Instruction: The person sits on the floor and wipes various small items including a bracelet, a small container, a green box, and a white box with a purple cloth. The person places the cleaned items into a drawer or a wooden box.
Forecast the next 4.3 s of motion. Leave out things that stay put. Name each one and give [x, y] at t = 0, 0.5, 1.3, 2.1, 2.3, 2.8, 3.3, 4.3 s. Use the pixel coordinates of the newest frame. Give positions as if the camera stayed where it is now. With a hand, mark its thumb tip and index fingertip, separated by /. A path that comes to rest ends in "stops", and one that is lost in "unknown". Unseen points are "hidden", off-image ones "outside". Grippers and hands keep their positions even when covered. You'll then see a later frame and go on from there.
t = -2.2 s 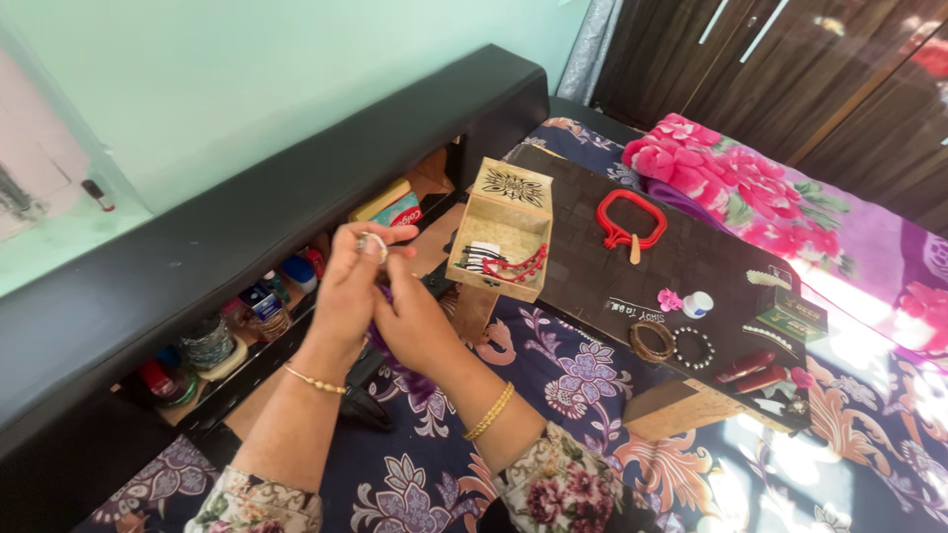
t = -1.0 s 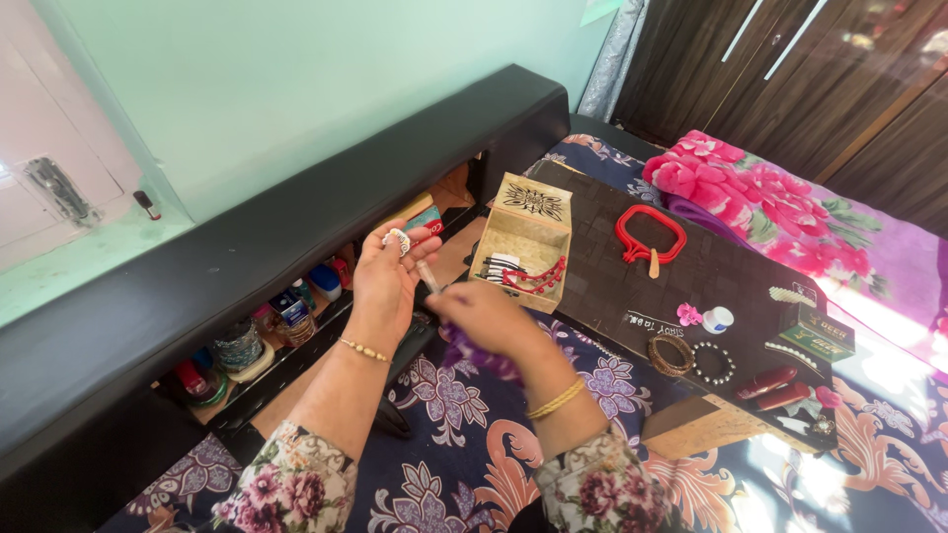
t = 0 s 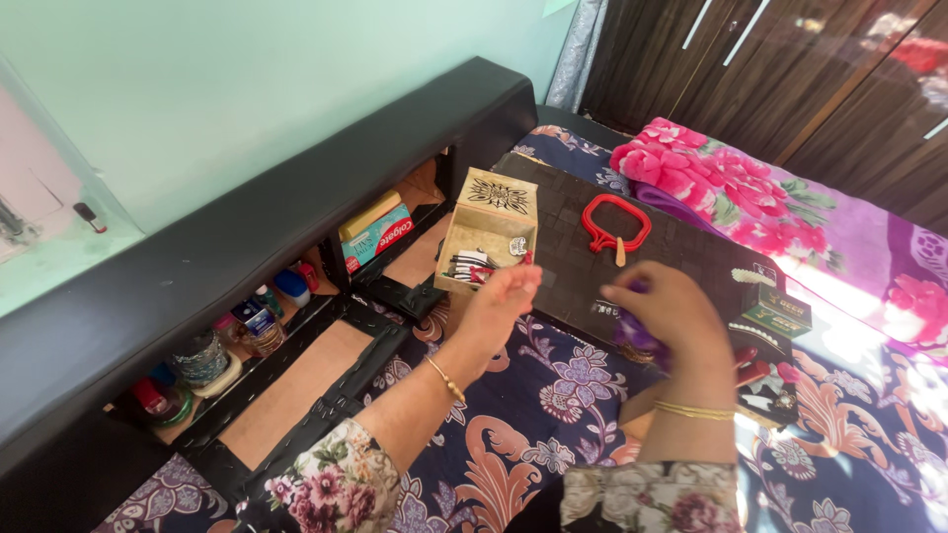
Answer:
purple cloth: [637, 329] [633, 339] [418, 301] [413, 320] [435, 312] [333, 351] [219, 334] [183, 345]
wide bronze bangle: [634, 351] hidden hidden [354, 332] [314, 327] [278, 351] [241, 361] [151, 386]
left hand: [531, 284]/[539, 270] [543, 315]/[553, 311] [417, 325]/[429, 318] [349, 340]/[368, 348] [306, 332]/[321, 350] [286, 318]/[311, 333] [231, 357]/[233, 336] [228, 368]/[233, 344]
right hand: [608, 295]/[622, 289] [608, 321]/[621, 315] [416, 272]/[423, 269] [424, 256]/[420, 262] [477, 238]/[468, 245] [329, 297]/[308, 298] [211, 315]/[191, 312] [201, 300]/[174, 299]

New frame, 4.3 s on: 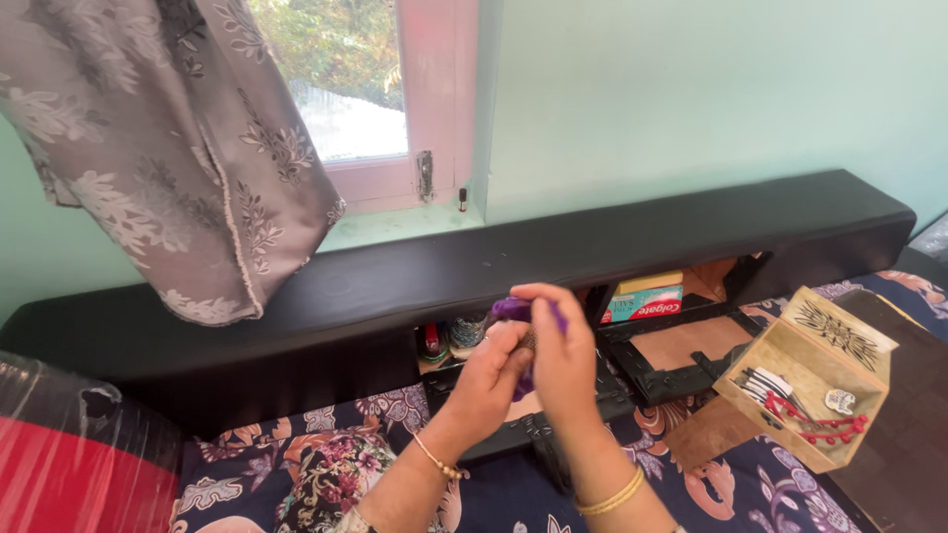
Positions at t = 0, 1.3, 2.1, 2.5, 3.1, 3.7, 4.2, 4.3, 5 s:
purple cloth: [518, 318] [567, 321] [566, 330] [529, 306] [523, 332] [498, 322] [499, 325] [499, 325] [494, 336]
wide bronze bangle: [521, 339] [545, 320] [518, 306] [519, 327] [480, 294] [483, 299] [471, 300] [469, 301] hidden
left hand: [526, 351]/[537, 335] [548, 344]/[553, 328] [505, 315]/[521, 317] [517, 340]/[523, 328] [458, 321]/[466, 313] [459, 309]/[479, 295] [469, 310]/[468, 309] [471, 311]/[465, 303] [449, 298]/[483, 293]
right hand: [549, 294]/[528, 284] [556, 323]/[545, 296] [572, 294]/[577, 273] [549, 282]/[534, 273] [541, 298]/[534, 285] [489, 347]/[491, 325] [495, 338]/[483, 319] [492, 337]/[483, 315] [490, 348]/[486, 332]

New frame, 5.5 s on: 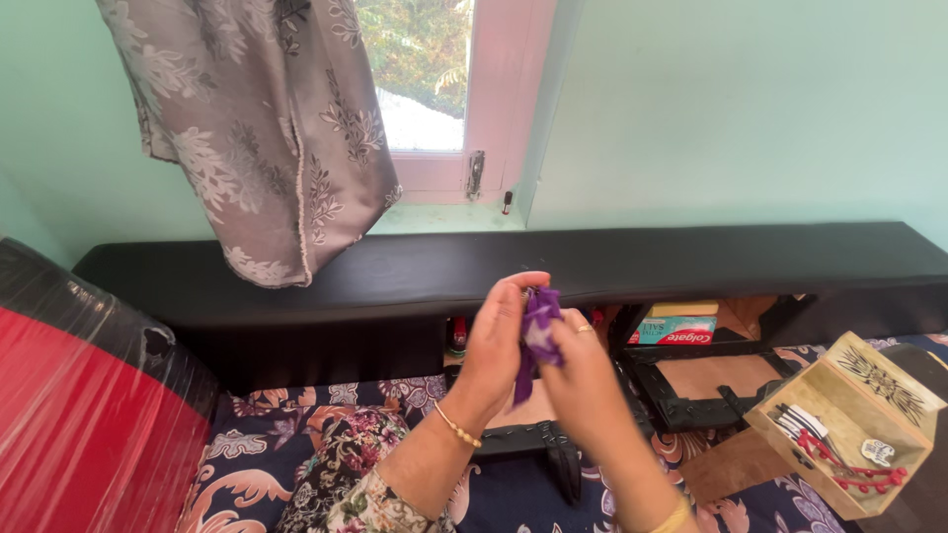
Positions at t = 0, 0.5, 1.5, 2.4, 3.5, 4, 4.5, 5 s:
purple cloth: [538, 333] [547, 304] [634, 339] [946, 493] [920, 496] outside outside outside
wide bronze bangle: hidden hidden [603, 339] [813, 401] [816, 411] stops
wooden box with patterned lid: [844, 425] [844, 425] [844, 425] [844, 425] [860, 423] [878, 433] [898, 439] outside
left hand: [511, 285]/[545, 278] [517, 278]/[547, 271] [605, 336]/[605, 311] [819, 384]/[807, 366] [769, 429]/[773, 370] [789, 465]/[777, 427] [787, 460]/[781, 422] outside
right hand: [539, 351]/[534, 331] [534, 353]/[532, 316] [607, 329]/[620, 374] outside outside outside outside outside

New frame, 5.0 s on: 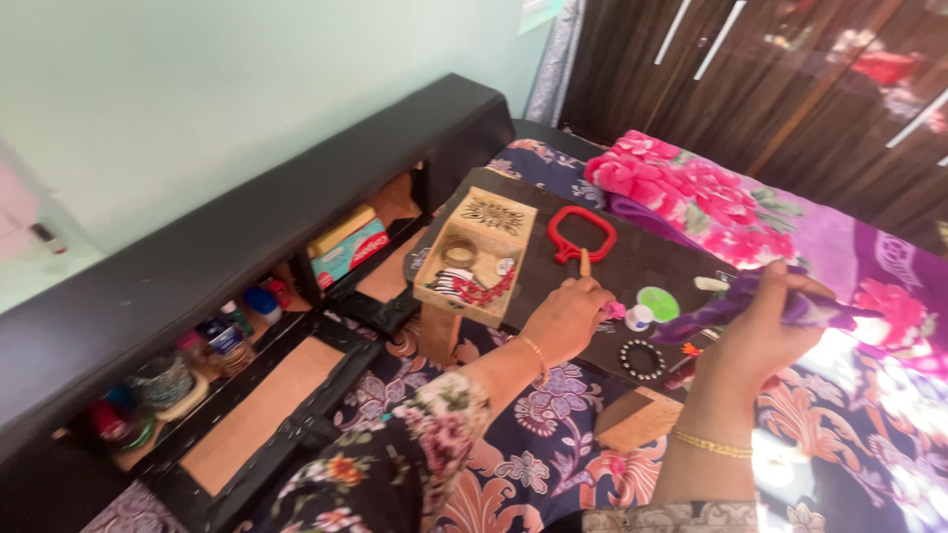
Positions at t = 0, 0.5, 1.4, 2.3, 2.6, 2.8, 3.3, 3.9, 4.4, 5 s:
purple cloth: [741, 303] [658, 282] [583, 275] [633, 291] [574, 287] [558, 281] [568, 271] [540, 281] [587, 293] [793, 315]
pink flower clip: [615, 309] [610, 277] [539, 264] [506, 273] [486, 269] stops
small white bottle: [638, 317] [638, 317] [638, 317] [564, 286] [535, 274] [534, 274] [525, 291] [497, 287] [512, 247] [494, 254]
left hand: [605, 317]/[611, 300] [611, 283]/[619, 273] [528, 264]/[534, 260] [511, 286]/[513, 269] [542, 299]/[542, 255] [541, 294]/[537, 249] [524, 315]/[518, 278] [496, 304]/[492, 269] [517, 259]/[511, 234] [646, 324]/[680, 307]
right hand: [780, 263]/[788, 280] [671, 265]/[670, 252] [529, 269]/[545, 275] [628, 316]/[637, 301] [562, 267]/[550, 266] [536, 274]/[525, 269] [551, 250]/[532, 254] [512, 280]/[510, 279] [559, 288]/[563, 296] [783, 272]/[760, 280]

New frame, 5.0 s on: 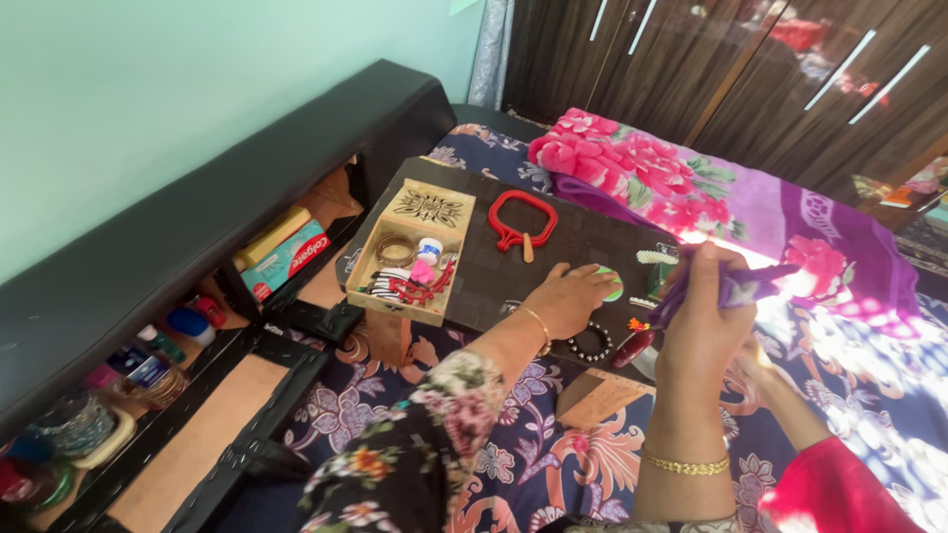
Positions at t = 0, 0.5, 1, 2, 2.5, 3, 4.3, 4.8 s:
purple cloth: [718, 287] [658, 279] [597, 273] [411, 286] [384, 311] [402, 308] [376, 357] [507, 267]
round green container: [609, 284] [555, 317] [542, 316] [362, 327] [342, 321] [338, 315] hidden hidden
left hand: [590, 306]/[621, 285] [559, 311]/[553, 288] [549, 338]/[549, 289] [358, 286]/[401, 253] [331, 286]/[383, 252] [329, 281]/[364, 245] [354, 298]/[408, 269] [463, 310]/[461, 286]
right hand: [705, 246]/[686, 255] [638, 247]/[627, 257] [594, 249]/[589, 244] [404, 299]/[403, 277] [397, 327]/[374, 306] [404, 319]/[391, 301] [377, 339]/[358, 289] [502, 258]/[500, 244]

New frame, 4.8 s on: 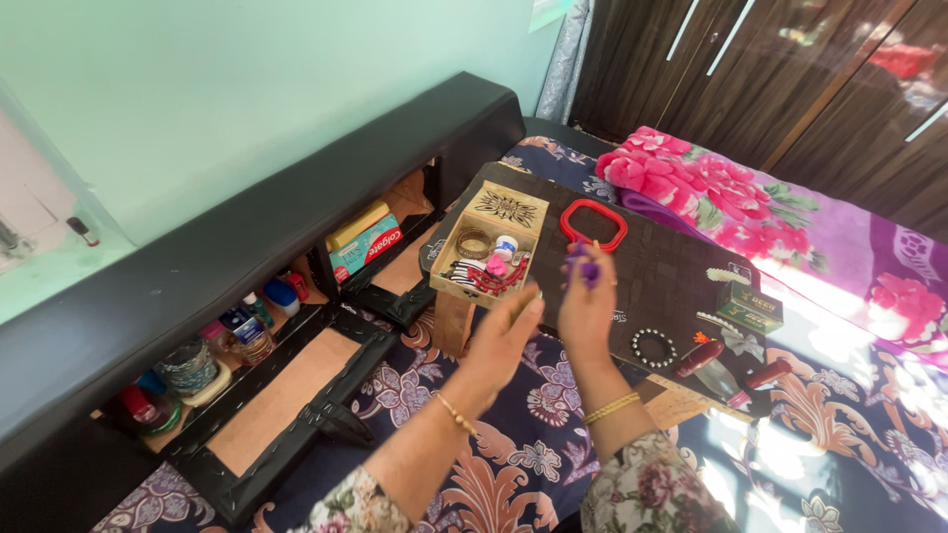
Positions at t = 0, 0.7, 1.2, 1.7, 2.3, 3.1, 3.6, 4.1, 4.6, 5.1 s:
purple cloth: [581, 268] [646, 276] [622, 276] [601, 278] [599, 280] [593, 284] [668, 281] [584, 290] [596, 291] [638, 298]
round green container: hidden [491, 263] [483, 263] [478, 260] [471, 255] stops
black and white beaded bracelet: [653, 348] [653, 348] [653, 348] [653, 348] [653, 348] [653, 348] [595, 311] [532, 271] [494, 281] [487, 269]
left hand: [537, 303]/[534, 282] [487, 287]/[472, 255] [480, 284]/[468, 243] [463, 248]/[466, 245] [461, 243]/[464, 243] [522, 290]/[542, 263] [618, 360]/[619, 352] [522, 264]/[527, 258] [484, 278]/[494, 272] [635, 342]/[635, 322]
right hand: [577, 259]/[576, 246] [652, 261]/[643, 249] [626, 261]/[615, 251] [599, 266]/[589, 257] [598, 267]/[588, 258] [590, 272]/[581, 262] [680, 267]/[666, 255] [555, 279]/[556, 300] [578, 275]/[576, 307] [624, 266]/[606, 300]

